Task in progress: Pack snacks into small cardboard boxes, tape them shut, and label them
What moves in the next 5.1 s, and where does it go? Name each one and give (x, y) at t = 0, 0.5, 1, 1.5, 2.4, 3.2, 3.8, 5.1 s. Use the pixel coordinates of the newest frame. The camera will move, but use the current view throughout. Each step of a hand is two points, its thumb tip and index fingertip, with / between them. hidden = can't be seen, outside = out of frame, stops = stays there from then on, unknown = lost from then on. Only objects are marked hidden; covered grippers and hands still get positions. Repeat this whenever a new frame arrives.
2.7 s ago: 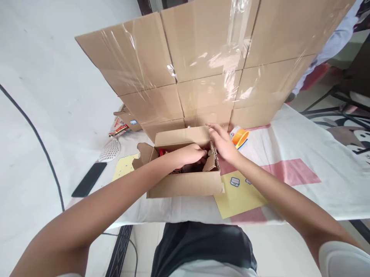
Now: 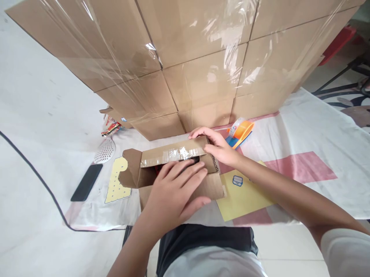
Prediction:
small cardboard box: (178, 172) (179, 173) (177, 171) (179, 171) (180, 175) (172, 155) stops
orange and blue tape dispenser: (240, 132) (240, 132) (240, 132) (240, 132) (240, 132) (249, 138) (257, 137) (309, 130)
left hand: (206, 196)/(204, 172) (151, 204)/(130, 173) (135, 185)/(128, 171) (153, 192)/(150, 174) (173, 194)/(166, 173) (202, 177)/(206, 170) (242, 154)/(242, 156) (245, 167)/(233, 168)
right hand: (204, 149)/(195, 140) (204, 148)/(190, 138) (192, 143)/(193, 145) (197, 137)/(195, 143) (252, 137)/(252, 136) (254, 132)/(250, 141) (258, 133)/(256, 143) (300, 113)/(279, 130)

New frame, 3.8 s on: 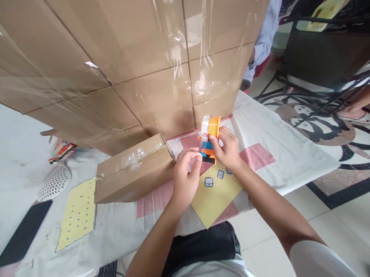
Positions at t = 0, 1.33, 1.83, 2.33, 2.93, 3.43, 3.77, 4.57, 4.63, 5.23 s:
orange and blue tape dispenser: (209, 138) (242, 128) (210, 135) stops
short strip of clear tape: hidden (205, 169) (200, 170) (178, 187) (151, 207) (137, 151) (129, 155) (138, 156) (139, 155) (139, 158)
left hand: (200, 156)/(202, 157) (206, 167)/(198, 170) (199, 168)/(189, 173) (174, 195)/(164, 205) (144, 219)/(136, 231) (135, 198)/(133, 205) (160, 195)/(158, 200) (148, 186)/(144, 175) (149, 184)/(146, 173) (170, 204)/(168, 192)
right hand: (211, 136)/(212, 144) (236, 115)/(226, 130) (217, 127)/(224, 126) (175, 182)/(179, 186) (135, 213)/(149, 219) (133, 149)/(138, 157) (121, 154)/(135, 157) (132, 156)/(143, 156) (135, 157)/(144, 156) (191, 148)/(198, 152)

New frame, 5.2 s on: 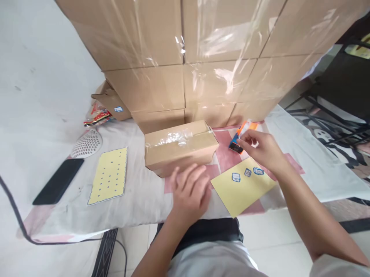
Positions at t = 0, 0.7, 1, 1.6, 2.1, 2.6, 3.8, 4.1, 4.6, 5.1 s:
small cardboard box: (180, 148) (180, 148) (180, 148) (180, 148) (180, 148) (180, 148) (181, 146) (174, 148) (171, 149) (170, 155)
blue-edged label sticker: (236, 178) (236, 178) (215, 184) (230, 182) (232, 185) (225, 187) (210, 144) (209, 146) stops
left hand: (213, 186)/(214, 175) (218, 190)/(218, 179) (215, 184)/(216, 183) (225, 184)/(227, 183) (223, 191)/(231, 192) (218, 189)/(223, 185) (184, 163)/(164, 148) (185, 163)/(176, 149) (184, 162)/(174, 150) (174, 164)/(161, 153)
right hand: (237, 141)/(242, 146) (241, 171)/(234, 170) (240, 173)/(234, 170) (233, 180)/(232, 186) (233, 176)/(240, 188) (237, 176)/(229, 165) (220, 137)/(213, 146) (217, 139)/(210, 145) (213, 152)/(204, 147) (215, 164)/(212, 150)

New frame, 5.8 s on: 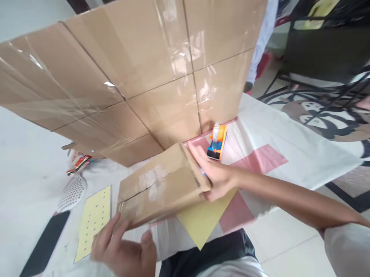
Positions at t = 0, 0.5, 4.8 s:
white, red and green snack packet: (79, 162) (79, 162) (150, 172)
left hand: (152, 214)/(130, 210) (137, 232)/(135, 223) (124, 173)/(131, 164)

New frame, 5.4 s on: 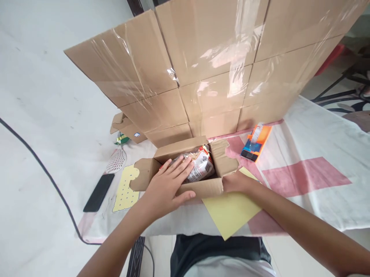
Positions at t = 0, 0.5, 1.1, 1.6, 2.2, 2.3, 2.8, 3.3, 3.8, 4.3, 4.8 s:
orange and blue tape dispenser: (256, 142) (256, 142) (256, 142) (256, 142) (256, 142) (256, 142) (256, 142) (256, 142) (256, 142) (242, 146) (242, 146)
small cardboard box: (185, 171) (185, 172) (184, 174) (186, 176) (185, 172) (185, 171) (185, 167) (190, 168) (187, 168) (188, 169) (192, 175)
white, red and green snack packet: (194, 165) (182, 165) (179, 168) (181, 170) (181, 170) (181, 170) (181, 170) hidden hidden hidden hidden
left hand: (193, 191)/(194, 163) (215, 183)/(214, 161) (176, 186)/(173, 166) (170, 215)/(165, 183) (163, 191)/(144, 170) (164, 189)/(144, 167) (164, 187)/(146, 160) (170, 172)/(170, 161) (197, 181)/(189, 163) (197, 179)/(189, 161) (214, 177)/(204, 157)

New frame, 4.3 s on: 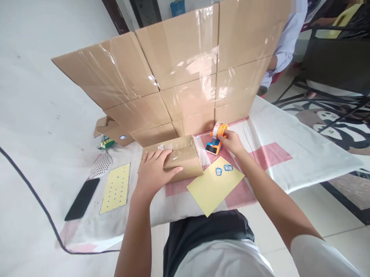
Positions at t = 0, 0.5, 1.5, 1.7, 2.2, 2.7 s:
orange and blue tape dispenser: (217, 138) (215, 137) (225, 130) (232, 126) (231, 131) (219, 137)
left hand: (180, 167)/(173, 153) (193, 163)/(185, 147) (220, 151)/(218, 156) (218, 152)/(217, 155) (221, 159)/(210, 156) (215, 154)/(207, 157)
right hand: (218, 136)/(219, 138) (216, 135)/(217, 139) (223, 140)/(225, 144) (227, 134)/(228, 139) (232, 125)/(233, 134) (221, 131)/(225, 138)

